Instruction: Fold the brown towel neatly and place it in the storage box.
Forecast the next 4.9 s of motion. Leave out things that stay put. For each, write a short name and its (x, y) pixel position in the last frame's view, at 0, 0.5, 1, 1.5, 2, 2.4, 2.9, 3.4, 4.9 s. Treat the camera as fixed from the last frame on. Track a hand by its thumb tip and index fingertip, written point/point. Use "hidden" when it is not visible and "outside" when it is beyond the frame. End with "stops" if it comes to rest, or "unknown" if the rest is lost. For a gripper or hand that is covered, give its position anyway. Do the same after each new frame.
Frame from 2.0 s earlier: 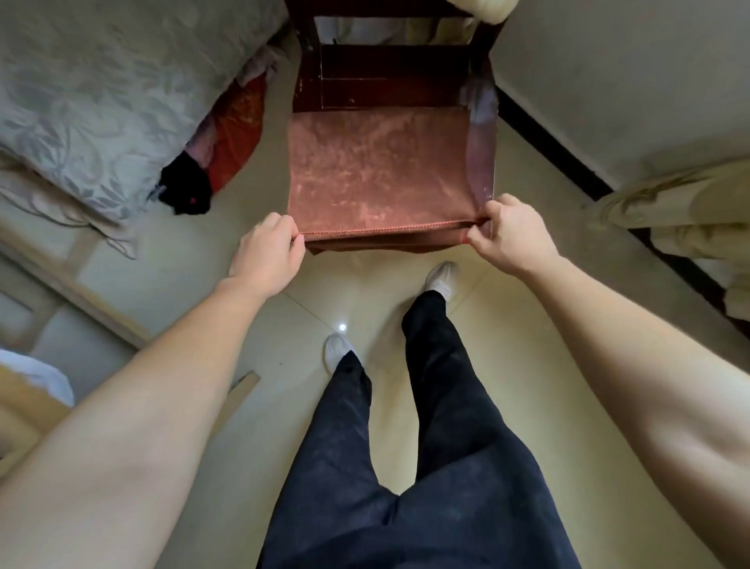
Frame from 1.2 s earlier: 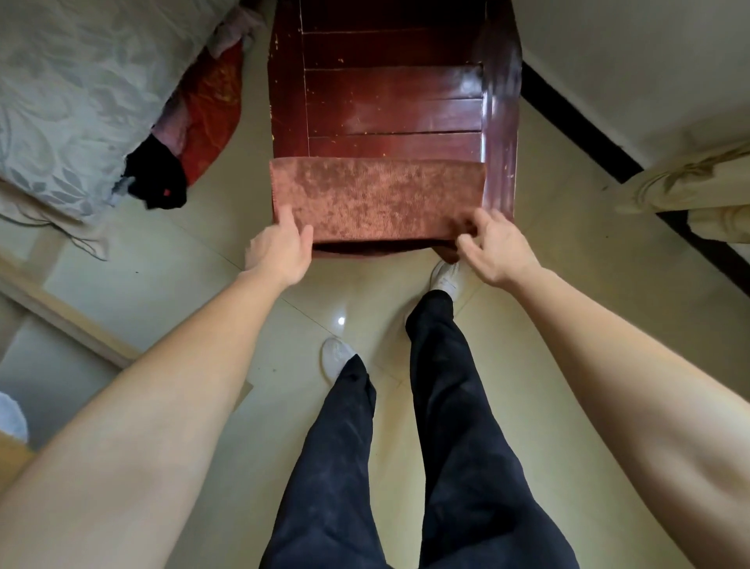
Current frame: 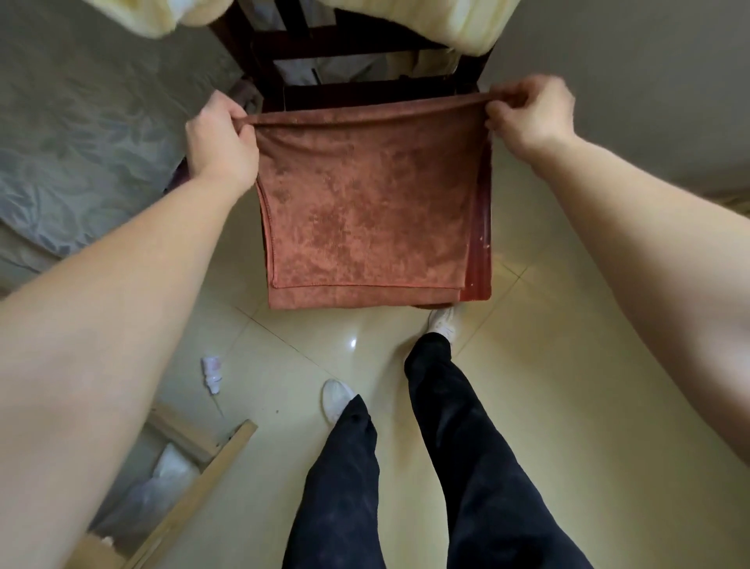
brown towel: (369, 205) (367, 190) (358, 192) (360, 191) (351, 200) (347, 218) (357, 224) (359, 221) (360, 234)
left hand: (240, 122)/(238, 114) (254, 88)/(246, 79) (275, 231)/(263, 235) (279, 253)/(268, 256) (250, 230)/(251, 224) (215, 253)/(221, 258) (274, 313)/(272, 323) (283, 318)/(273, 311) (292, 326)/(289, 307)
right hand: (496, 109)/(488, 96) (477, 75)/(475, 68) (451, 217)/(471, 214) (456, 246)/(461, 252) (458, 213)/(460, 209) (479, 260)/(472, 255) (454, 312)/(454, 317) (434, 307)/(444, 314) (430, 310)/(455, 302)

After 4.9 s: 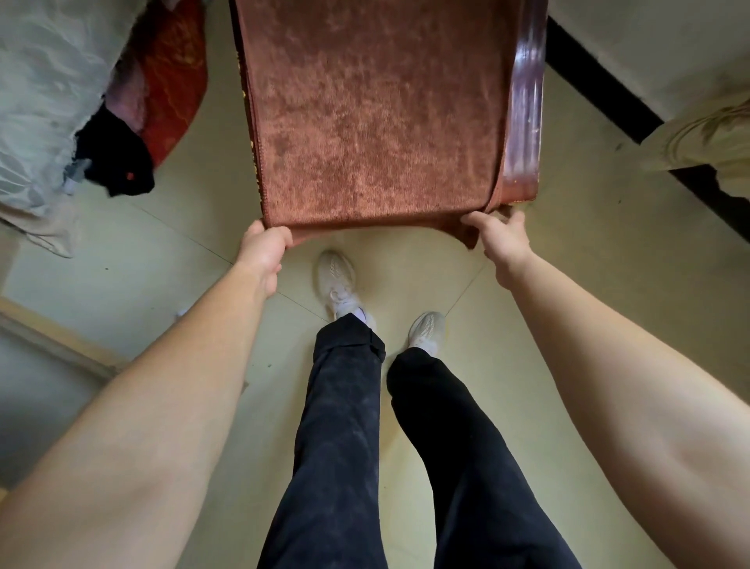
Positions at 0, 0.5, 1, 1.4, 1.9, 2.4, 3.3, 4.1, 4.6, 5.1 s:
brown towel: (377, 117) (380, 130) (389, 87) (376, 73) (370, 49) (370, 64) (379, 61) (374, 37) (384, 52) (427, 116)
left hand: (293, 244)/(287, 222) (296, 252)/(287, 253) (239, 171)/(244, 162) (218, 1)/(247, 39) (255, 2)/outside (276, 40)/(263, 2) (280, 37)/(278, 36) outside (346, 13)/outside (389, 93)/(367, 34)
right hand: (464, 216)/(489, 210) (486, 227)/(487, 232) (549, 146)/(555, 133) (522, 11)/(511, 16) outside (474, 21)/outside (475, 16)/outside outside outside (562, 31)/(573, 54)

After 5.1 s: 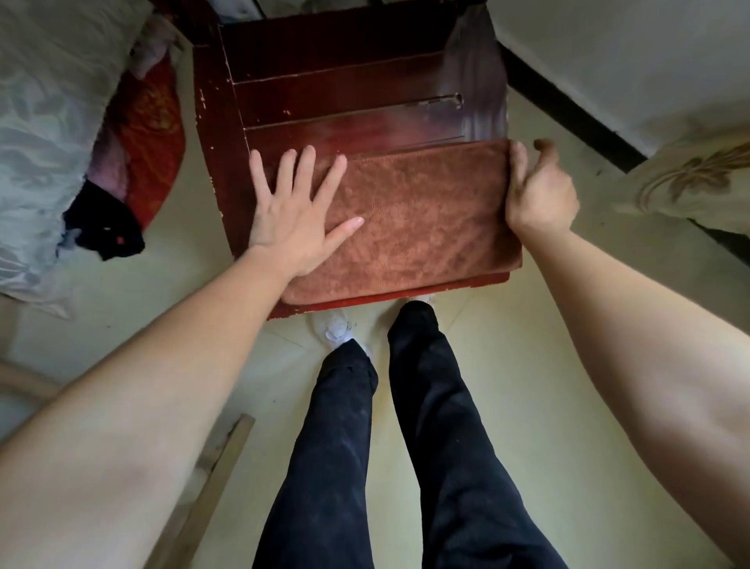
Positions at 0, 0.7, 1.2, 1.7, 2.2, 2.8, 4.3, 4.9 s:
brown towel: (398, 221) (405, 214) (331, 209) (330, 221) (343, 246) hidden outside outside
left hand: (359, 213)/(334, 154) (419, 280)/(408, 168) (222, 211)/(235, 214) (282, 217)/(263, 196) (248, 217)/(299, 242) outside outside outside
right hand: (521, 141)/(537, 147) (502, 202)/(508, 222) (329, 210)/(344, 179) (381, 236)/(389, 213) (375, 242)/(369, 238) unknown

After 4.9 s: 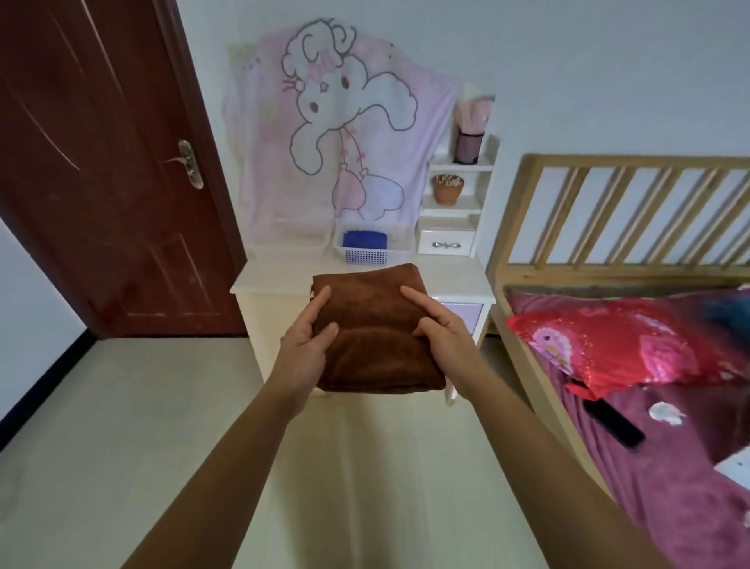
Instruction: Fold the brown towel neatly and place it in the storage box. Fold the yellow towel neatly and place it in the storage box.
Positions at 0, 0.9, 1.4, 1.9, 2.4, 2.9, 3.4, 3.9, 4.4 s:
brown towel: (375, 331) (383, 206) (366, 211) (364, 223) (364, 233) (357, 226) (357, 226) hidden hidden
left hand: (334, 325)/(330, 287) (367, 205)/(366, 195) (355, 214)/(355, 208) (353, 231)/(354, 222) (354, 245)/(363, 229) (373, 195)/(376, 187) (471, 190)/(486, 177) outside unknown
right hand: (418, 328)/(398, 288) (398, 208)/(393, 200) (379, 218)/(378, 213) (376, 232)/(379, 222) (380, 251)/(377, 228) (392, 214)/(405, 201) (491, 245)/(531, 238) outside unknown

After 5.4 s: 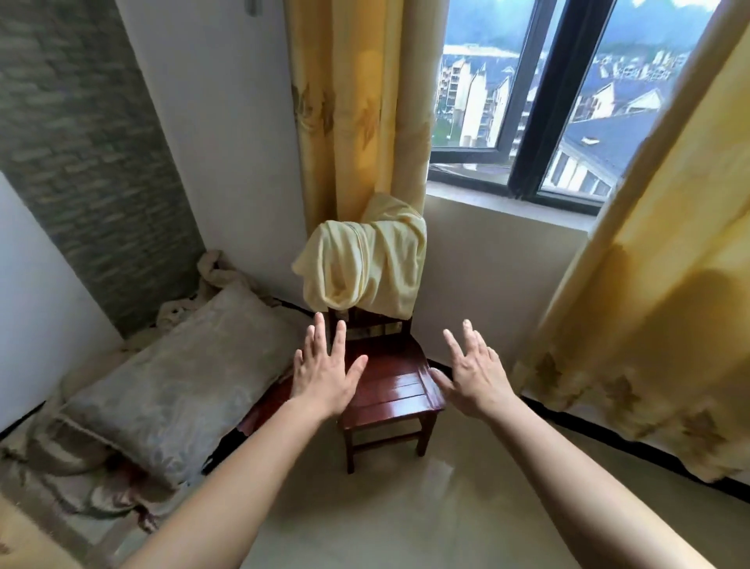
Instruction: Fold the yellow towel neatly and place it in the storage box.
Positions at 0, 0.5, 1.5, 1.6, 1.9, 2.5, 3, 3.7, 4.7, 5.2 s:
yellow striped towel: (363, 260) (363, 260) (378, 253) (377, 255) (365, 268) (373, 250) (377, 217) (408, 292) (368, 282) (376, 292)
left hand: (362, 353)/(337, 318) (343, 268)/(321, 254) (333, 236)/(318, 245) (331, 237)/(319, 246) (333, 244)/(323, 256) (331, 231)/(318, 235) (342, 146)/(335, 123) (361, 271)/(353, 260) (346, 246)/(349, 233) (377, 244)/(387, 241)
right hand: (430, 364)/(448, 326) (392, 276)/(403, 259) (432, 236)/(422, 236) (426, 241)/(416, 244) (368, 262)/(368, 269) (418, 224)/(412, 229) (468, 152)/(460, 154) (492, 251)/(489, 246) (406, 243)/(400, 238) (427, 261)/(416, 260)

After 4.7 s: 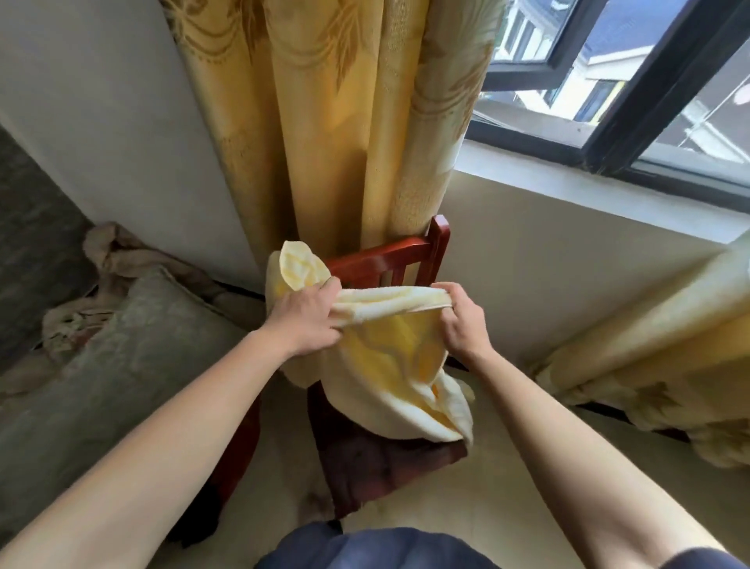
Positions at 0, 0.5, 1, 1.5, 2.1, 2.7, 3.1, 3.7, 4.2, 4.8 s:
yellow striped towel: (369, 346) (380, 339) (356, 345) (369, 367) (373, 375) (365, 383) (383, 386) (459, 364) (487, 451) (563, 394)
left hand: (336, 329)/(337, 300) (386, 296)/(401, 284) (368, 404)/(363, 406) (368, 397)/(352, 406) (368, 421)/(356, 425) (380, 435)/(390, 420) (329, 412)/(328, 416) (211, 354)/(228, 353) (325, 345)/(281, 335) (366, 341)/(340, 346)
right hand: (445, 308)/(431, 289) (477, 325)/(453, 315) (442, 321)/(450, 341) (430, 355)/(423, 351) (416, 378)/(426, 391) (427, 381)/(427, 383) (410, 347)/(435, 366) (637, 230)/(615, 243) (626, 304)/(614, 283) (712, 300)/(738, 255)

